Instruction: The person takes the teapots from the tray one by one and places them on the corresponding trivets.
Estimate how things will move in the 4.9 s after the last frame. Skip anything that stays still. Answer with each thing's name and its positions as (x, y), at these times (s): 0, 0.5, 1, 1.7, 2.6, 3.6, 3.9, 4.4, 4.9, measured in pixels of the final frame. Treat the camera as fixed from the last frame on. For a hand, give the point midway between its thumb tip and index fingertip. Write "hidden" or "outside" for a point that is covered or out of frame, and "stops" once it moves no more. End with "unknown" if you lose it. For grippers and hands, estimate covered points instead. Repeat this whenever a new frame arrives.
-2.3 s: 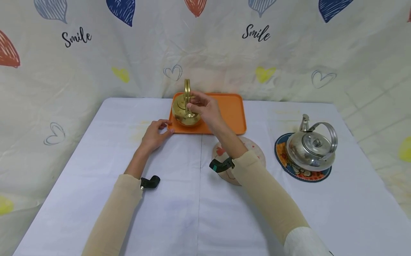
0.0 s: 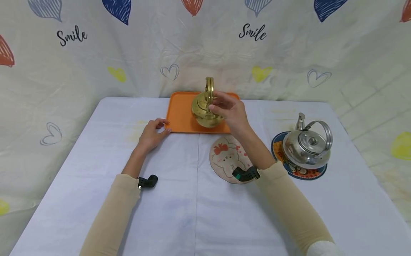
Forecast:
gold teapot: (207, 111) (212, 113) (217, 115) (226, 120) (233, 130) (238, 142) (239, 145) (238, 149) (238, 153)
right hand: (216, 99) (221, 101) (227, 104) (237, 109) (245, 119) (251, 133) (251, 137) (250, 142) (251, 148)

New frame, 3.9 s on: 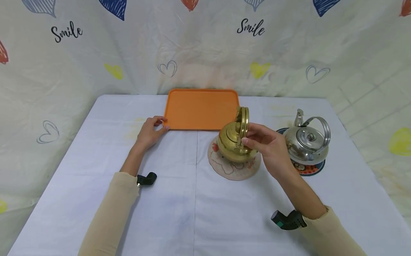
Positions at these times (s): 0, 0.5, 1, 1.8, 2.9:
gold teapot: (237, 142) (236, 146) (236, 150) stops
right hand: (249, 134) (248, 139) (250, 145) (248, 149) (252, 149)

